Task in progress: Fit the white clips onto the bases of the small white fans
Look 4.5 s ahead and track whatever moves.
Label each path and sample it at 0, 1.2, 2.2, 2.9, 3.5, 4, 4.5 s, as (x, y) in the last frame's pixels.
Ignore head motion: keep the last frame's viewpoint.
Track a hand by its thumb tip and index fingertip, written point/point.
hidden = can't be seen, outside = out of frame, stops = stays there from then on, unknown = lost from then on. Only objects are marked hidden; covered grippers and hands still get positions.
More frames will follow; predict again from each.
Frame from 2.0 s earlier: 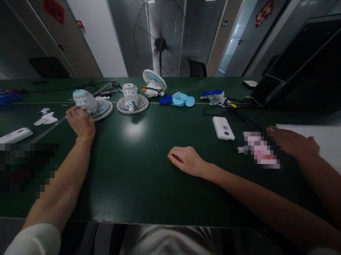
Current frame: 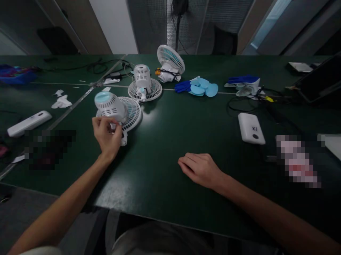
small white fan with blue motor cap: (116, 111) (177, 122) stops
white plastic clip: (124, 138) (169, 156) (170, 154) (177, 153) (173, 143) (172, 143) (171, 146)
screw with white knob: hidden hidden (195, 141) (189, 138) (188, 139) (184, 142) (180, 144)
left hand: (118, 125)/(117, 124) (140, 102)/(138, 102) (172, 167)/(171, 159) (181, 164)/(177, 153) (175, 155)/(171, 137) (171, 150)/(171, 134) (172, 142)/(171, 137)
right hand: (182, 163)/(179, 163) (188, 148)/(182, 133) (195, 146)/(196, 139) (191, 138)/(191, 133) (188, 141)/(190, 137) (184, 143)/(187, 140) (182, 142)/(180, 142)

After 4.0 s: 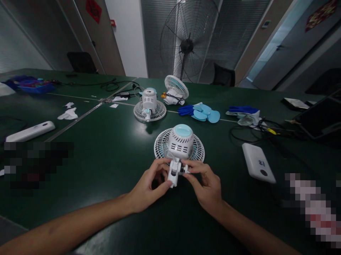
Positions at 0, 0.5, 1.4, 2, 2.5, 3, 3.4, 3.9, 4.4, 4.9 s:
screw with white knob: (185, 169) (179, 169) (180, 172) stops
left hand: (172, 183)/(173, 163) (173, 172)/(172, 165) (177, 179)/(181, 173) (176, 179)/(181, 170) (176, 179)/(180, 169) (176, 179)/(181, 168) (176, 179)/(180, 167) (175, 179)/(180, 167) (176, 178)/(180, 170) (175, 178)/(180, 170)
right hand: (187, 174)/(190, 172) (184, 174)/(182, 174) (186, 177)/(183, 172) (186, 178)/(183, 168) (186, 179)/(182, 166) (186, 177)/(182, 166) (188, 176)/(182, 166) (187, 176)/(181, 167) (186, 178)/(182, 172) (185, 174)/(182, 173)

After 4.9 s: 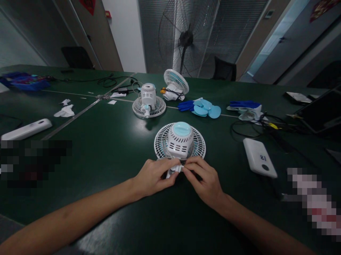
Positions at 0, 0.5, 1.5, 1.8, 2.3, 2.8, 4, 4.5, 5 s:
right hand: (186, 170)/(183, 170) (186, 170)/(183, 168) (185, 170)/(183, 172) (186, 175)/(183, 167) (183, 175)/(181, 168) (181, 172)/(181, 172) (181, 171)/(180, 171) (181, 172)/(180, 170) (179, 173)/(180, 171)

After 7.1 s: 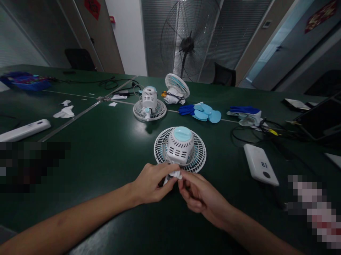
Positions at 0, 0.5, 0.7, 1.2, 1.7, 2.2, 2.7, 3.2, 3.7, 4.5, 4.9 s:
small white fan with blue motor cap: (180, 147) (180, 147) (180, 147) (180, 147) (180, 147) (180, 147) (180, 147) (180, 147) (156, 161) (110, 106) (111, 106)
white plastic clip: (169, 177) (169, 176) (169, 177) (169, 177) (169, 177) (168, 177) (169, 177) (169, 177) (125, 189) (97, 112) (98, 116)
left hand: (174, 181)/(181, 170) (174, 181)/(181, 170) (174, 181)/(180, 170) (174, 180)/(180, 171) (174, 181)/(180, 171) (173, 180)/(180, 170) (174, 181)/(180, 171) (173, 181)/(180, 170) (131, 186)/(137, 171) (109, 115)/(102, 110) (143, 117)/(140, 107)
right hand: (182, 169)/(179, 186) (182, 170)/(179, 185) (179, 179)/(178, 179) (181, 180)/(179, 176) (181, 179)/(179, 179) (180, 177)/(179, 185) (181, 174)/(179, 185) (180, 173)/(178, 186) (199, 161)/(193, 174) (194, 161)/(189, 174) (193, 161)/(189, 174)

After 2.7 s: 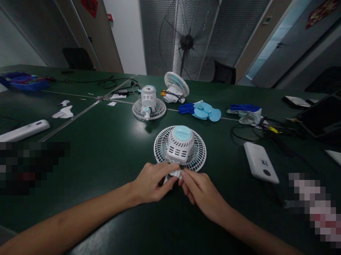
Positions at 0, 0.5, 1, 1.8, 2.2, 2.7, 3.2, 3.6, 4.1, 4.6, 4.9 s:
small white fan with blue motor cap: (180, 146) (180, 146) (156, 161) (109, 105) stops
small white fan with uncapped motor: (149, 103) (149, 103) (149, 103) (149, 103) (149, 103) (151, 102) (151, 103) (170, 119) (188, 140) (194, 148) (193, 146)
white plastic clip: (169, 176) (169, 177) (125, 189) (97, 112) (98, 115) stops
white plastic clip: (146, 113) (146, 113) (146, 113) (146, 113) (146, 113) (144, 111) (146, 113) (160, 133) (172, 158) (173, 171) (167, 173)
screw with light blue knob: (148, 110) (148, 110) (148, 110) (148, 110) (148, 110) (145, 108) (183, 136) (183, 136) (190, 156) (204, 194) (196, 177)
left hand: (174, 180)/(181, 170) (174, 180)/(180, 169) (131, 186)/(138, 171) (109, 114)/(102, 109) (143, 116)/(140, 106) (145, 112)/(144, 106) (147, 117)/(148, 109) (162, 136)/(164, 128) (173, 162)/(177, 151) (178, 175)/(174, 150) (171, 178)/(165, 166)
right hand: (181, 173)/(180, 184) (181, 172)/(179, 185) (199, 160)/(194, 173) (195, 160)/(190, 173) (194, 160)/(190, 173) (194, 161)/(190, 174) (194, 160)/(189, 170) (198, 153)/(198, 138) (195, 173)/(189, 170) (199, 194)/(195, 187) (192, 177)/(191, 172)

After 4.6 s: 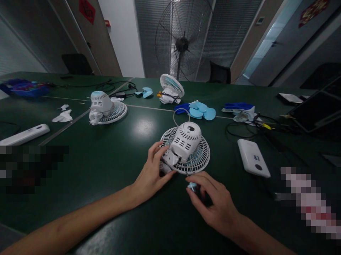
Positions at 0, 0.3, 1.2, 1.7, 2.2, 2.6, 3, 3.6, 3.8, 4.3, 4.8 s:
white plastic clip: (166, 167) (161, 170) (157, 168) (160, 162) (169, 165) (182, 174) (181, 176) stops
screw with light blue knob: (192, 186) (183, 170) (181, 163) (180, 164) (179, 160) (186, 166) (183, 167) stops
left hand: (172, 172)/(168, 148) (166, 175)/(160, 164) (165, 172)/(162, 162) (163, 166)/(163, 157) (168, 174)/(169, 158) (182, 180)/(183, 159) (182, 175)/(185, 163) (181, 174)/(185, 167) stops
right hand: (191, 189)/(187, 182) (184, 173)/(182, 167) (185, 170)/(183, 164) (182, 171)/(177, 165) (186, 168)/(179, 162) (193, 172)/(186, 162) (190, 172)/(184, 164) (189, 170)/(191, 175) (193, 172)/(184, 165) (186, 171)/(185, 169) (190, 172)/(184, 167)

